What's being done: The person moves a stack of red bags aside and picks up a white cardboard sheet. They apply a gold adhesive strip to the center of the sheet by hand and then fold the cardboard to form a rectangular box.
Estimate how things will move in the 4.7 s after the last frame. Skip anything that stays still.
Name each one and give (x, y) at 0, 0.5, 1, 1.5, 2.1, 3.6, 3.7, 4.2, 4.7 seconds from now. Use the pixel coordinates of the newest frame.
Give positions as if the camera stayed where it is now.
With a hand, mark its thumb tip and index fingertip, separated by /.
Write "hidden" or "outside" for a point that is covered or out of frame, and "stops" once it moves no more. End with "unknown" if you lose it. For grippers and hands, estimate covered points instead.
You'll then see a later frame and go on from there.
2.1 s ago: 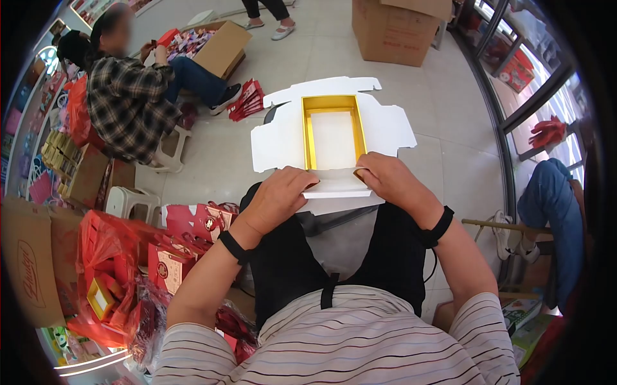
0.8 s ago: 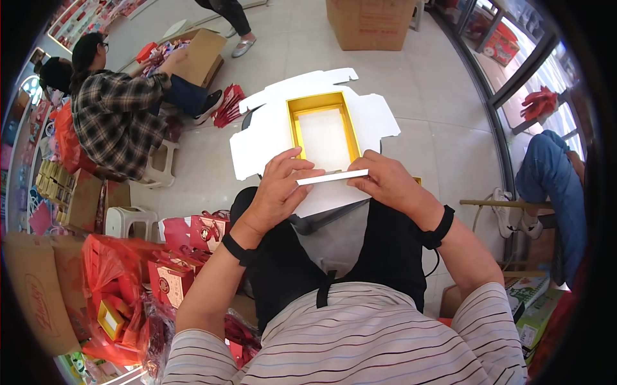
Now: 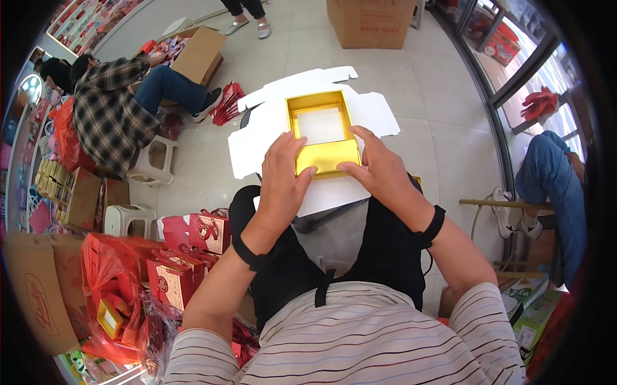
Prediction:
gold cardboard box: (322, 135) (322, 133) (321, 132) (344, 126) (439, 176) hidden (444, 189) hidden hidden
white cardboard sheet with gold backing: (314, 144) (314, 144) (314, 144) (314, 144) (314, 144) (314, 144) (314, 144) (314, 138) (312, 128)
left hand: (312, 168)/(304, 142) (310, 183)/(312, 171) (308, 179)/(307, 170) (321, 173)/(335, 148) (317, 187)/(309, 149) (329, 205)/(316, 159) (324, 215)/(312, 168) (310, 209)/(306, 180) (295, 166)/(287, 163)
right hand: (340, 165)/(352, 138) (344, 178)/(352, 167) (343, 177)/(352, 167) (363, 175)/(362, 166) (429, 196)/(430, 198) (391, 169)/(390, 137) (371, 195)/(368, 155) (363, 198)/(353, 169) (350, 151)/(353, 145)

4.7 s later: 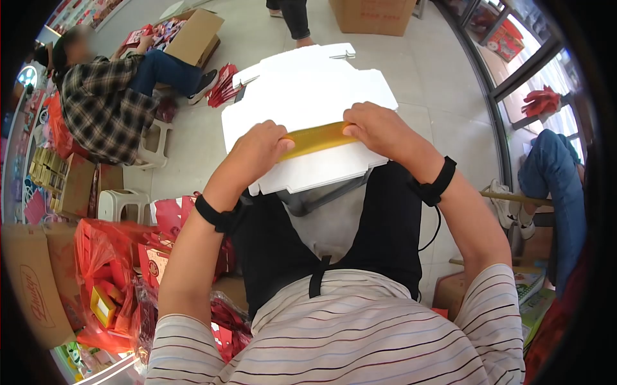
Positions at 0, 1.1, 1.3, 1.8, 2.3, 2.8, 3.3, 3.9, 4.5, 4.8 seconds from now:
white cardboard sheet with gold backing: (308, 108) (307, 107) (308, 107) (308, 108) (306, 108) (307, 103) stops
left hand: (289, 143)/(280, 141) (300, 138)/(283, 134) (300, 136)/(284, 132) (300, 137)/(286, 133) (299, 140)/(284, 134) (307, 152)/(292, 139) (299, 150)/(291, 140) (287, 132)/(288, 128) (286, 127)/(279, 109) (291, 130)/(291, 109)
right hand: (346, 129)/(350, 124) (338, 122)/(343, 119) (340, 121)/(344, 119) (341, 122)/(344, 118) (339, 125)/(341, 117) (344, 142)/(341, 130) (347, 141)/(337, 126) (348, 124)/(339, 115) (340, 107)/(332, 95) (316, 152)/(311, 126)

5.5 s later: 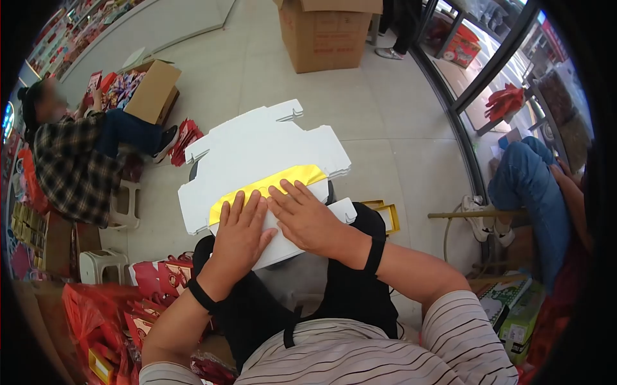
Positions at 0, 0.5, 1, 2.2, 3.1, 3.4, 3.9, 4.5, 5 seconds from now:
white cardboard sheet with gold backing: (262, 168) (263, 170) (259, 175) (270, 207) (262, 207) (255, 194) stops
left hand: (271, 231)/(262, 200) (245, 244)/(230, 215) (267, 199)/(258, 183) (233, 242)/(247, 234) (255, 274)/(258, 258) (255, 248)/(241, 247) (255, 240)/(240, 249) (259, 243)/(244, 247) (256, 247)/(243, 240)
right hand: (282, 223)/(270, 200) (311, 207)/(301, 185) (320, 215)/(314, 191) (320, 243)/(307, 237) (323, 255)/(306, 244) (295, 234)/(301, 224) (295, 226)/(313, 223) (299, 228)/(309, 221) (297, 231)/(302, 219)

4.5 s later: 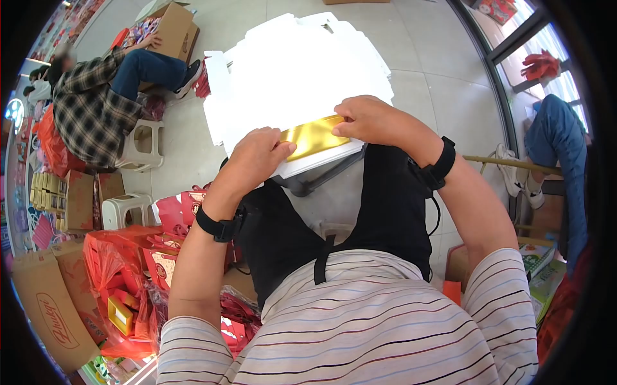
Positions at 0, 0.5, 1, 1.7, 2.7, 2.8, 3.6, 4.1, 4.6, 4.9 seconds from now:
white cardboard sheet with gold backing: (294, 94) (291, 96) (293, 92) (286, 81) (288, 83) (289, 83) (295, 85) (313, 93) (300, 93) (295, 97)
left hand: (293, 145)/(275, 152) (288, 150)/(274, 143) (298, 160)/(298, 136) (284, 126)/(276, 111) (303, 159)/(287, 126) (311, 159)/(293, 125) (298, 130)/(298, 110) (248, 109)/(264, 100) (296, 174)/(286, 141) (288, 183)/(278, 154)
right hand: (337, 130)/(347, 125) (334, 135)/(341, 123) (341, 142)/(338, 126) (332, 108)/(333, 94) (335, 147)/(327, 113) (323, 156)/(311, 125) (391, 113)/(372, 89) (399, 101)/(386, 87) (335, 168)/(316, 149) (336, 166)/(323, 146)

